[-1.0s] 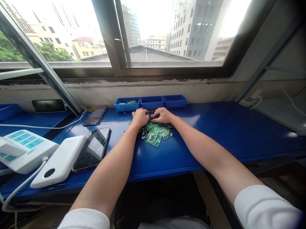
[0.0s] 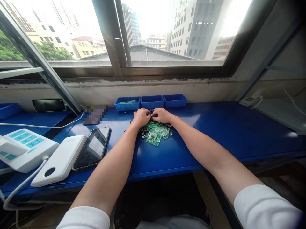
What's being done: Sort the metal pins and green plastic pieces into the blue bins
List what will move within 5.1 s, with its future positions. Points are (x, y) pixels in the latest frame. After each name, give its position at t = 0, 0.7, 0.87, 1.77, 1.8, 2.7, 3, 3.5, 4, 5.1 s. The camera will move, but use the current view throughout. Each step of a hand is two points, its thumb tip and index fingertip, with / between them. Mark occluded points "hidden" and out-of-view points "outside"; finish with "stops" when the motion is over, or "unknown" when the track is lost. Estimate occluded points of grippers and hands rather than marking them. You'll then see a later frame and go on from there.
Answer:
metal pin: hidden hidden hidden hidden hidden hidden (152, 114) (152, 109) (154, 107) hidden
left hand: (150, 115)/(151, 115) (153, 111)/(154, 111) (152, 111)/(153, 112) (150, 113)/(151, 113) (151, 113)/(151, 113) (150, 114)/(151, 113) (150, 114)/(151, 114) (151, 110)/(153, 111) (151, 107)/(150, 112) (149, 114)/(151, 114)
right hand: (153, 119)/(152, 120) (152, 107)/(156, 114) (152, 107)/(156, 113) (166, 108)/(169, 100) (165, 108)/(169, 100) (152, 119)/(152, 121) (153, 117)/(152, 119) (153, 108)/(153, 109) (157, 105)/(156, 106) (164, 106)/(162, 105)

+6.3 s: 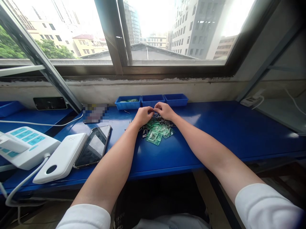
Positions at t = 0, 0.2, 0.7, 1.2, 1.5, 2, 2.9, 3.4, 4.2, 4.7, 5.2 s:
left hand: (154, 113)/(155, 112) (153, 110)/(154, 111) (151, 108)/(153, 110) (149, 110)/(151, 111) (150, 112)/(152, 112) (152, 114)/(152, 113) (152, 114)/(153, 112) (152, 109)/(153, 110) (150, 111)/(150, 108) (151, 113)/(151, 112) (152, 115)/(153, 115)
right hand: (154, 109)/(155, 110) (153, 108)/(155, 109) (157, 106)/(156, 106) (171, 103)/(172, 96) (168, 107)/(171, 100) (161, 108)/(159, 107) (156, 111)/(156, 114) (156, 104)/(158, 113) (169, 100)/(171, 94) (164, 109)/(168, 99) (155, 114)/(156, 111)

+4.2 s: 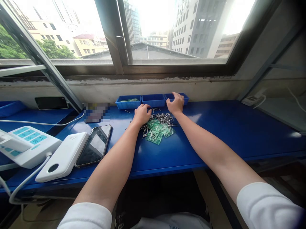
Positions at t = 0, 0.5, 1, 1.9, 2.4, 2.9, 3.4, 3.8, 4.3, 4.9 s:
metal pin: hidden hidden hidden (155, 114) (155, 110) (153, 107) (153, 108) hidden hidden hidden
left hand: (150, 110)/(150, 107) (151, 112)/(151, 112) (152, 114)/(153, 115) (153, 115)/(155, 114) (155, 113)/(155, 112) (151, 109)/(153, 111) (151, 109)/(152, 111) (149, 105)/(147, 101) (147, 107)/(148, 105) (151, 113)/(152, 113)
right hand: (169, 99)/(171, 93) (165, 108)/(169, 98) (155, 113)/(156, 110) (156, 115)/(155, 116) (154, 111)/(154, 110) (154, 108)/(154, 108) (155, 110)/(153, 107) (157, 107)/(158, 99) (155, 110)/(160, 99) (153, 116)/(154, 116)

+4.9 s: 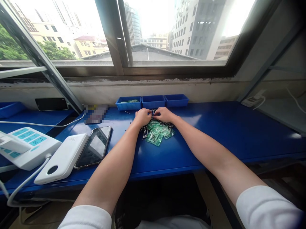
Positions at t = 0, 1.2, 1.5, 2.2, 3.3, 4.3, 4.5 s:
left hand: (151, 114)/(152, 114) (158, 113)/(156, 111) (154, 109)/(155, 111) (147, 107)/(146, 102) (147, 113)/(150, 107) (151, 110)/(153, 111) (152, 109)/(153, 110)
right hand: (154, 117)/(154, 117) (150, 108)/(156, 108) (153, 104)/(156, 109) (159, 108)/(157, 102) (153, 117)/(154, 117) (154, 105)/(155, 110) (154, 106)/(154, 109)

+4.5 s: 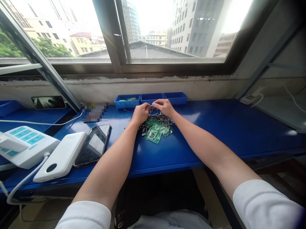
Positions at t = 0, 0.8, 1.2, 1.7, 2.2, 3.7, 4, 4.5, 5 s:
left hand: (150, 107)/(152, 108) (149, 110)/(149, 107) (151, 112)/(151, 110) (152, 114)/(153, 114) (153, 111)/(154, 110) (149, 109)/(149, 107) (149, 110)/(150, 109) (151, 112)/(151, 111) (151, 110)/(152, 110)
right hand: (152, 104)/(153, 107) (169, 105)/(173, 98) (166, 102)/(165, 102) (153, 114)/(153, 114) (153, 105)/(153, 107) (169, 104)/(176, 96) (168, 101)/(169, 100) (152, 117)/(153, 116) (152, 112)/(152, 114)

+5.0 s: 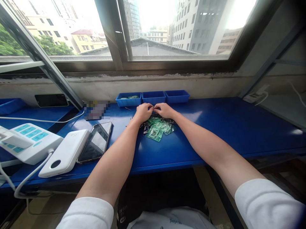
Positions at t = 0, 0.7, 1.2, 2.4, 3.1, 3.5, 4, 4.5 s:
metal pin: (154, 109) (153, 104) (153, 102) hidden hidden hidden hidden hidden
left hand: (152, 108)/(154, 108) (151, 102)/(151, 108) (149, 101)/(150, 107) (147, 106)/(148, 106) (150, 109)/(151, 109) (151, 110)/(151, 110) (155, 109)/(156, 108) (153, 106)/(153, 107)
right hand: (154, 110)/(154, 112) (153, 104)/(155, 105) (156, 101)/(155, 102) (174, 99)/(180, 90) (155, 115)/(155, 113) (154, 113)/(155, 114) (153, 103)/(156, 105) (154, 105)/(154, 105)

